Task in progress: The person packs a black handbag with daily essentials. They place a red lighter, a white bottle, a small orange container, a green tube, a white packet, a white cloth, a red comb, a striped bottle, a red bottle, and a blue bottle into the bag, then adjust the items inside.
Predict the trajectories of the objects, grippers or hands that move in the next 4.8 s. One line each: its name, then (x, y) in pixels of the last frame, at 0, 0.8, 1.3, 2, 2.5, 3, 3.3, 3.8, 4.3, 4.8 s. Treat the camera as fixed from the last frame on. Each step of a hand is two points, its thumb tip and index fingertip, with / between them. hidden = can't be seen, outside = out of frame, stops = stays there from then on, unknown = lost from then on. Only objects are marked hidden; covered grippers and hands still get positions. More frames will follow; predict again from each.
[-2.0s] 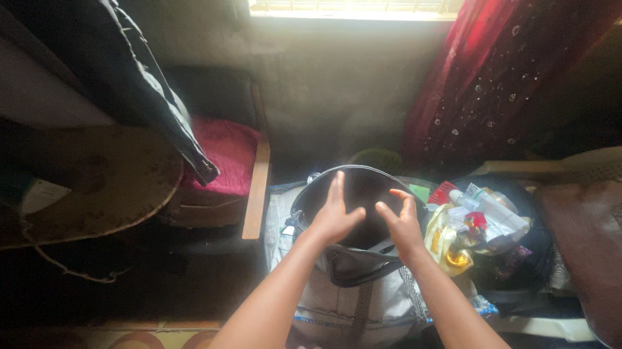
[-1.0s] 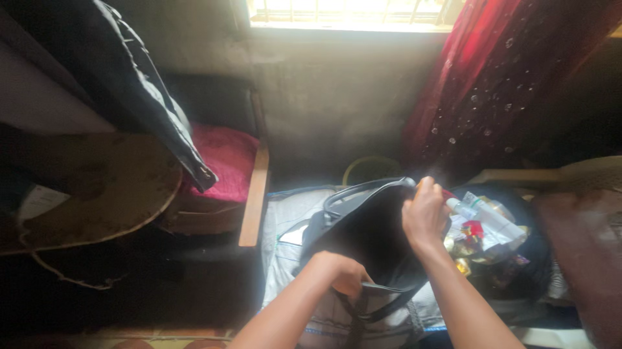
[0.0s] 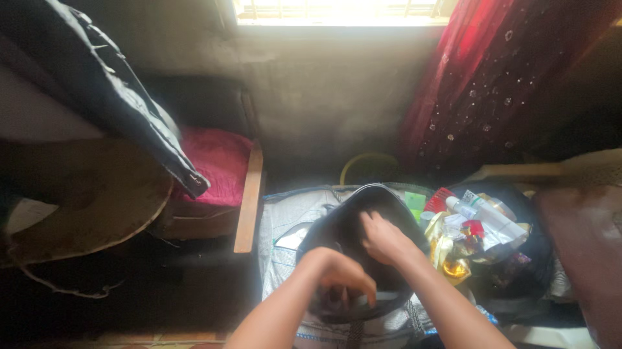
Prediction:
black handbag: (362, 250) (367, 238) (343, 229) (373, 205) (363, 218) (370, 208) (357, 210) (355, 211) (347, 204) (350, 219)
left hand: (367, 300)/(368, 304) (380, 178)/(376, 148) (372, 160)/(372, 162) (363, 172)/(361, 152) (335, 165)/(327, 166) (402, 157)/(404, 152) (395, 149)/(391, 143) (305, 171)/(303, 174) (305, 201)/(307, 203) (362, 144)/(347, 128)
right hand: (365, 243)/(365, 213) (404, 217)/(406, 215) (452, 193)/(446, 199) (414, 194)/(428, 161) (403, 255)/(393, 247) (399, 207)/(396, 202) (415, 241)/(410, 224) (451, 208)/(443, 207) (398, 250)/(386, 234) (388, 234)/(382, 216)

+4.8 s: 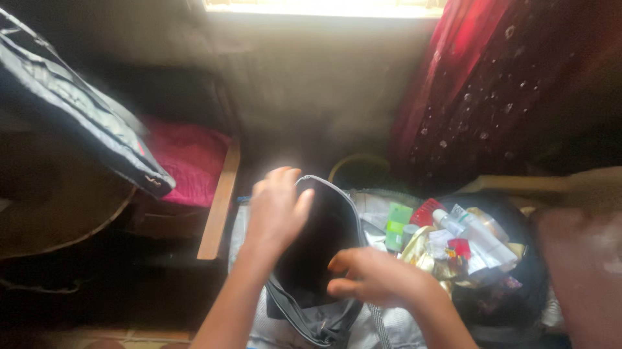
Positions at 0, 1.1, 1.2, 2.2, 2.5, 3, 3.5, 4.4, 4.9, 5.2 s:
black handbag: (313, 260) (322, 288) stops
red perfume bottle: (459, 248) (447, 234) (456, 231) (317, 197) (286, 207) (275, 222) (323, 220) (331, 284) (295, 289) (304, 280)
gold cap of red perfume bottle: hidden hidden hidden (396, 189) (339, 205) hidden hidden (310, 227) (280, 252) (278, 256)
left hand: (311, 190)/(297, 171) (455, 219)/(443, 222) (465, 209)/(452, 217) (327, 170)/(338, 195) (300, 175)/(310, 199) (277, 187)/(308, 204) (287, 221)/(315, 198) (311, 237)/(324, 203) (282, 265)/(290, 230) (281, 252)/(294, 233)
right hand: (333, 297)/(333, 270) (451, 239)/(457, 226) (456, 238)/(468, 224) (412, 176)/(389, 174) (330, 215)/(337, 203) (350, 241)/(361, 226) (359, 204)/(344, 196) (311, 273)/(348, 254) (269, 284)/(310, 236) (279, 276)/(316, 251)

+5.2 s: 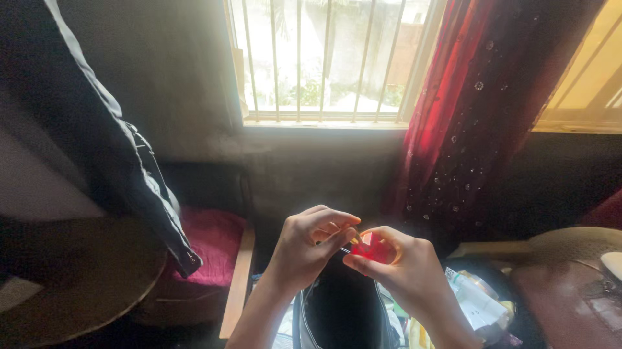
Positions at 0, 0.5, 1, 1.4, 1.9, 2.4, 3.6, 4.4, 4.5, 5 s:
red perfume bottle: (370, 249) (357, 244) (355, 249) (340, 283) hidden hidden hidden hidden hidden hidden
gold cap of red perfume bottle: (350, 236) (353, 219) (358, 227) hidden hidden hidden hidden hidden hidden hidden
clear perfume bottle with red label: hidden hidden hidden hidden hidden hidden (345, 196) (332, 234) (337, 237) (332, 257)
gold cap of clear perfume bottle: hidden hidden hidden hidden hidden hidden (423, 182) (394, 240) (390, 239) (368, 235)
left hand: (353, 230)/(357, 219) (354, 221)/(367, 214) (357, 218)/(365, 222) (343, 232)/(336, 243) (339, 233)/(325, 231) (374, 221)/(373, 224) (354, 169)/(358, 187) (316, 199)/(339, 223) (322, 202)/(344, 226) (325, 218)/(350, 247)
right hand: (344, 259)/(361, 241) (348, 253)/(345, 243) (351, 250)/(344, 249) (337, 281)/(347, 282) (319, 274)/(324, 266) (420, 248)/(424, 248) (422, 185)/(424, 176) (385, 216)/(384, 226) (380, 225)/(375, 225) (355, 251)/(366, 229)

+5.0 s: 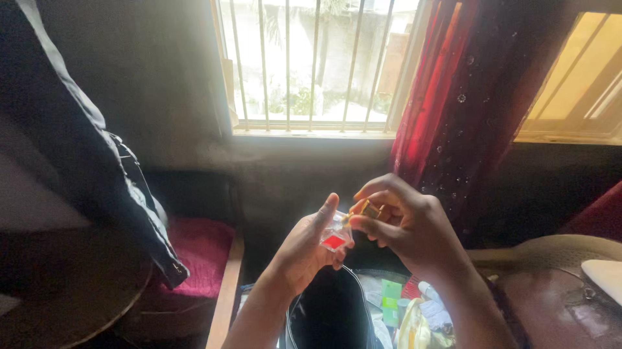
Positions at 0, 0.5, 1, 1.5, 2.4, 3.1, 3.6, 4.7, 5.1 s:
clear perfume bottle with red label: (336, 234) (344, 230) (384, 208) (360, 212) (334, 281) hidden hidden hidden hidden
gold cap of clear perfume bottle: (367, 210) (354, 208) (398, 188) (354, 186) hidden hidden hidden hidden hidden
white roll-on deodorant bottle: (419, 218) (419, 218) (419, 218) (419, 218) (419, 218) (419, 218) hidden (407, 193) (426, 153)
white deodorant cap: (412, 215) (412, 215) (412, 215) (412, 215) (412, 215) (412, 215) hidden (403, 192) (434, 138)
left hand: (328, 198)/(351, 226) (324, 197)/(355, 212) (370, 182)/(363, 172) (363, 184)/(353, 185) (332, 251)/(337, 261) (328, 244)/(320, 250) (398, 186)/(399, 194) (393, 175)/(400, 185) (412, 130)/(437, 141)
right hand: (357, 225)/(365, 206) (351, 218)/(347, 186) (376, 218)/(376, 200) (353, 222)/(354, 210) (329, 284)/(333, 262) (334, 278)/(334, 271) (405, 202)/(403, 201) (407, 194)/(410, 189) (424, 148)/(432, 143)

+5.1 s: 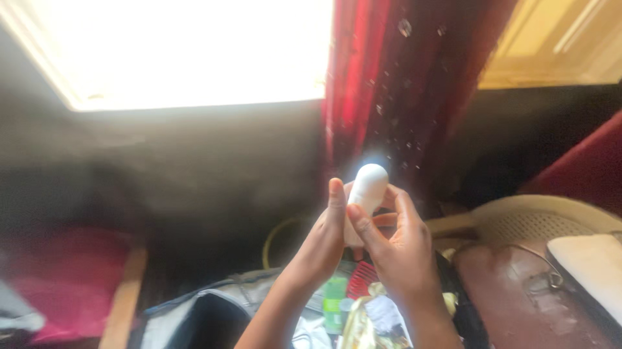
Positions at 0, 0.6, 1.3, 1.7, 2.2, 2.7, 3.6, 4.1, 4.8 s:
white roll-on deodorant bottle: (361, 213) (254, 319) outside outside outside outside outside outside outside
white deodorant cap: (371, 180) (220, 263) (208, 336) outside hidden hidden hidden hidden hidden
left hand: (333, 186)/(375, 189) (135, 344)/(197, 262) outside outside outside outside outside outside outside
right hand: (356, 210)/(368, 192) (247, 286)/(215, 277) outside outside outside outside outside outside outside

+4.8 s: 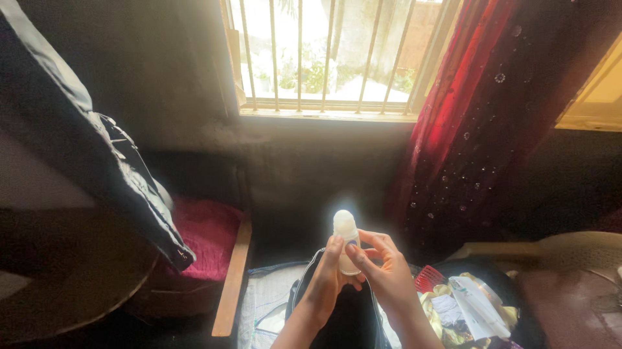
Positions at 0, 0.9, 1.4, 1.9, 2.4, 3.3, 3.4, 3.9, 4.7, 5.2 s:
white roll-on deodorant bottle: (347, 243) (349, 247) (349, 243) (324, 226) (270, 293) outside outside outside outside outside
left hand: (336, 235)/(357, 242) (364, 259)/(342, 246) (359, 261)/(346, 236) (338, 234)/(321, 225) (280, 308)/(255, 278) outside outside outside outside outside
right hand: (351, 247)/(350, 234) (353, 274)/(352, 250) (353, 255)/(343, 240) (345, 239)/(323, 229) (292, 307)/(274, 302) outside outside outside outside outside

